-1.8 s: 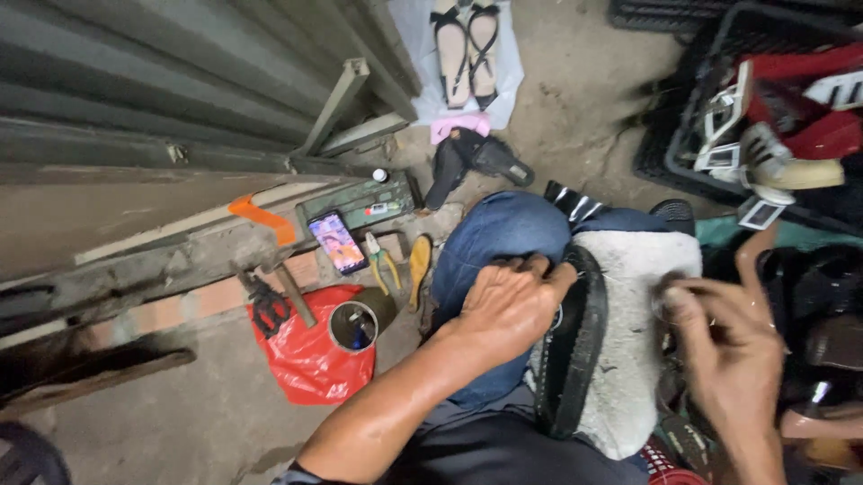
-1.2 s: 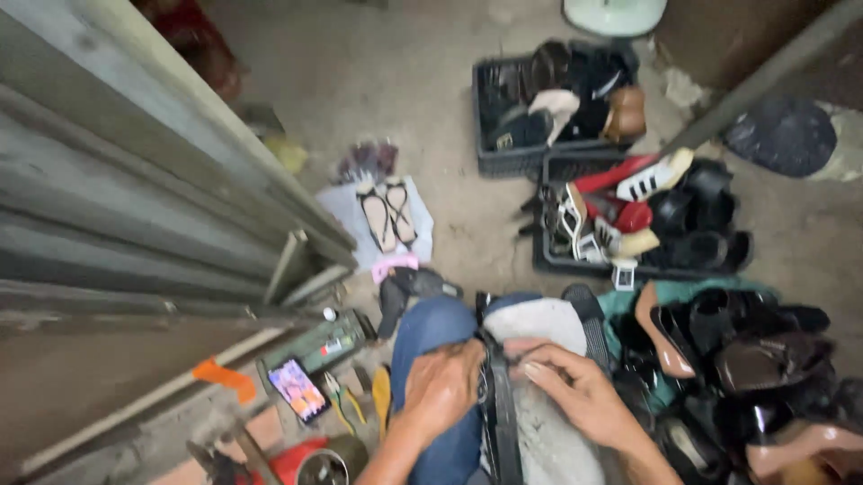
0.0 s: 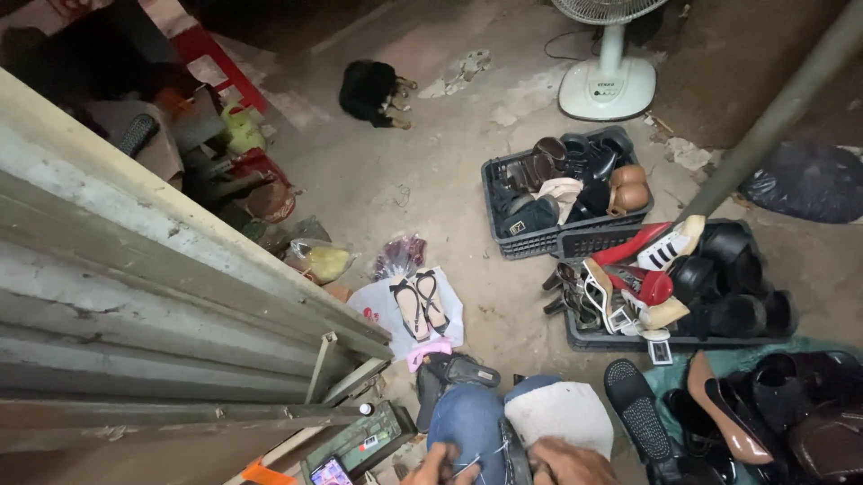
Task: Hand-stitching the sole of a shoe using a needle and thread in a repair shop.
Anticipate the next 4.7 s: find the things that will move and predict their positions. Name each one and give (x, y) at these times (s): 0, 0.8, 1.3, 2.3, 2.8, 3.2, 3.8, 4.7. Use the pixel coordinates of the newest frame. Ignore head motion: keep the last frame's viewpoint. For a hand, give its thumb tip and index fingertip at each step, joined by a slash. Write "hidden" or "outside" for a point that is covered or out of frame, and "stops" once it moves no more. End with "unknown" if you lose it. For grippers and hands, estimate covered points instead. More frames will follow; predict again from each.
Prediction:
black sandal with white stitching: (515, 461) (519, 473) outside outside outside outside stops
white thread: (494, 447) (506, 449) (496, 455) (474, 465) (474, 468) (519, 464) (513, 451) (513, 447)
left hand: (482, 464)/(467, 444) (496, 461)/(496, 457) (478, 468)/(481, 479) (526, 464)/(529, 463) (528, 462)/(527, 457) outside (508, 464)/(523, 454) (513, 444)/(513, 427)
right hand: (543, 467)/(535, 465) (511, 465)/(518, 424) (515, 460)/(516, 423) (541, 466)/(545, 437) stops

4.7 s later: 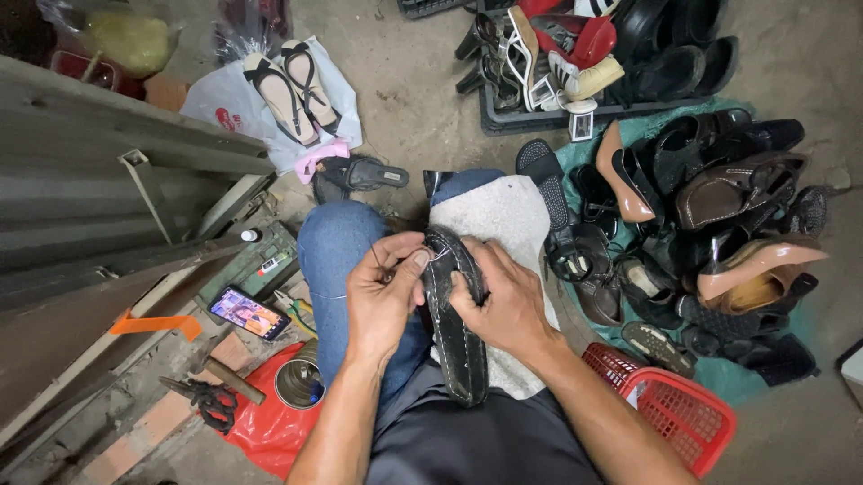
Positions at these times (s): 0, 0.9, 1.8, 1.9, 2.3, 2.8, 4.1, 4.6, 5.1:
stitching awl with wooden handle: (391, 273) hidden hidden hidden hidden (422, 300) (433, 287) (416, 289) hidden
white thread: (421, 260) (429, 263) (410, 271) (408, 270) (408, 281) (366, 292) (393, 284) (393, 284) hidden
left hand: (421, 257)/(420, 238) (438, 271)/(434, 249) (316, 310)/(311, 284) (390, 295)/(383, 263) (414, 302)/(431, 280) (424, 296)/(437, 275) (431, 314)/(445, 279) (401, 321)/(418, 288) (395, 293)/(422, 277)
right hand: (454, 272)/(458, 240) (454, 272)/(457, 245) (540, 252)/(556, 275) (536, 255)/(542, 281) (456, 307)/(465, 272) (456, 307)/(495, 334) (474, 285)/(484, 295) (444, 302)/(452, 273) (428, 288)/(441, 262)

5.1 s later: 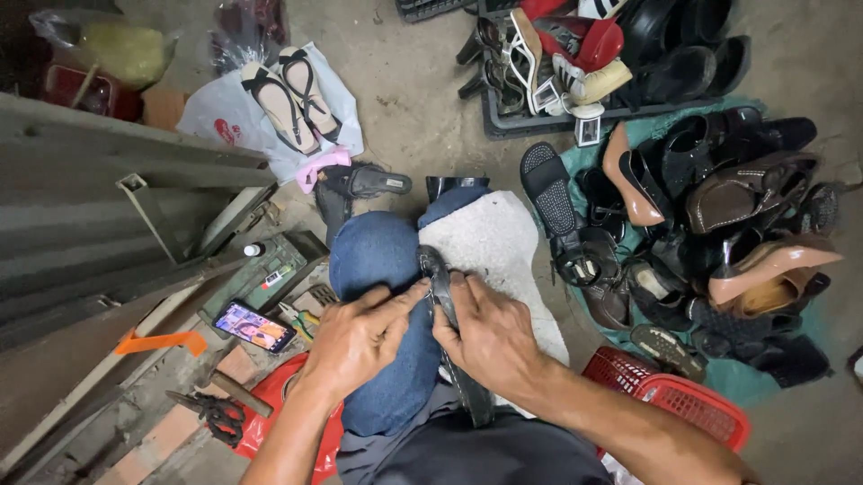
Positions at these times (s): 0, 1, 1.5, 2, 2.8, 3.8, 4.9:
black sandal with white stitching: (452, 337) (443, 359) (444, 337) (444, 324) (447, 349) (455, 344) (454, 346)
stitching awl with wooden handle: hidden hidden hidden hidden (358, 311) (420, 334) (418, 304)
white thread: hidden hidden (440, 268) (426, 275) (401, 288) (403, 299) (422, 288)
left hand: (402, 311)/(430, 293) (400, 305)/(406, 308) (412, 293)/(405, 312) (429, 298)/(413, 299) (372, 316)/(378, 345) (427, 320)/(415, 340) (419, 304)/(419, 292)
right hand: (436, 305)/(449, 277) (462, 312)/(464, 309) (456, 272)/(447, 261) (470, 271)/(457, 241) (525, 347)/(510, 350) (453, 316)/(456, 278) (448, 316)/(459, 282)

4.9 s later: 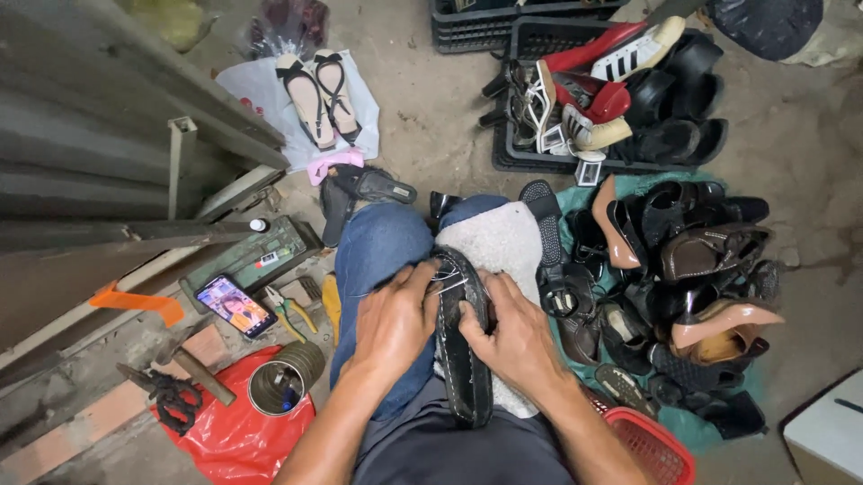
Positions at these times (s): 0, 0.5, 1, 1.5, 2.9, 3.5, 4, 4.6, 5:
stitching awl with wooden handle: (434, 292) (432, 287) (448, 290) (417, 279) (453, 298) (420, 302) (197, 358) (344, 329) (439, 310)
white thread: (442, 276) (445, 278) (446, 276) (439, 270) (454, 271) (456, 278) (419, 282) (430, 287) (381, 294)
left hand: (435, 292)/(436, 282) (440, 286)/(425, 297) (446, 294)/(445, 291) (442, 274)/(433, 275) (448, 287)/(454, 266) (446, 294)/(445, 273) (218, 347)/(214, 331) (427, 310)/(439, 289) (441, 306)/(455, 287)
right hand: (463, 305)/(476, 277) (465, 302)/(476, 272) (471, 301)/(481, 273) (470, 303)/(480, 275) (472, 301)/(485, 273) (472, 301)/(484, 276) (551, 291)/(572, 305) (475, 288)/(472, 279) (546, 276)/(539, 299)

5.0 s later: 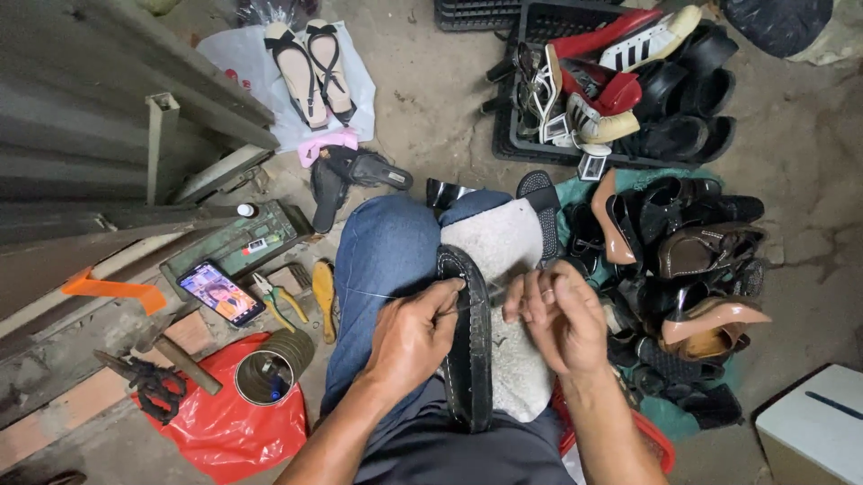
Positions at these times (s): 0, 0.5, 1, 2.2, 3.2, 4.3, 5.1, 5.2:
black sandal with white stitching: (464, 338) (468, 340) (486, 328) (507, 346) (464, 345) (460, 337) (462, 345) (459, 346)
stitching awl with wooden handle: (445, 311) (456, 312) (444, 303) (489, 305) hidden (393, 297) hidden hidden
white thread: (384, 294) (393, 296) (431, 284) (431, 284) (431, 284) hidden (478, 271) (479, 274)
left hand: (447, 308)/(462, 288) (450, 312)/(466, 285) (434, 341)/(443, 299) (461, 338)/(490, 302) (411, 312)/(438, 289) (543, 380)/(565, 357) (417, 304)/(435, 283) (415, 302)/(435, 280)
right hand: (559, 281)/(550, 304) (514, 326)/(517, 350) (499, 303)/(495, 292) (522, 321)/(514, 301) (452, 320)/(470, 285) (491, 284)/(493, 283) (481, 286)/(475, 271) (484, 291)/(474, 272)

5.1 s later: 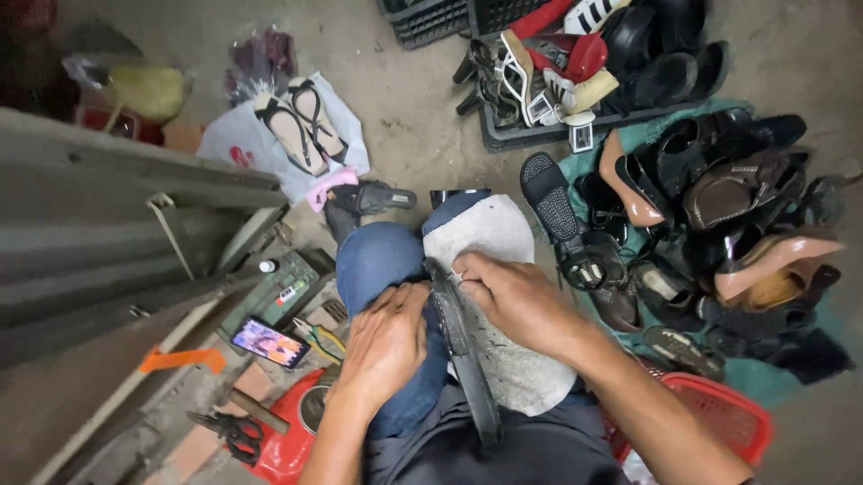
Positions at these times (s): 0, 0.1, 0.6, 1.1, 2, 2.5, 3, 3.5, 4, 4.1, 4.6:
black sandal with white stitching: (462, 350) (459, 352) (460, 352) (454, 347) (454, 347) (461, 350) (476, 349) (480, 353) (482, 354) (484, 355) (503, 333)
stitching awl with wooden handle: hidden hidden hidden (341, 375) (397, 330) (430, 304) (435, 313) (441, 322) (447, 332) (449, 333) (401, 314)
white thread: (456, 278) (461, 279) (464, 277) (431, 282) (419, 289) (413, 293) (400, 318) (418, 302) (377, 322) (376, 321) (420, 310)
left hand: (411, 321)/(425, 297) (408, 319)/(424, 294) (429, 310)/(426, 292) (380, 360)/(350, 378) (420, 310)/(427, 300) (428, 300)/(424, 285) (342, 382)/(342, 367) (296, 362)/(290, 360) (433, 334)/(446, 306) (438, 335)/(449, 304) (398, 342)/(404, 308)
right hand: (466, 290)/(459, 276) (470, 294)/(457, 278) (469, 301)/(451, 273) (475, 286)/(458, 271) (483, 326)/(488, 301) (451, 362)/(467, 290) (475, 347)/(485, 301) (602, 256)/(609, 281) (563, 306)/(564, 327) (560, 327)/(566, 349) (546, 369)/(538, 322)

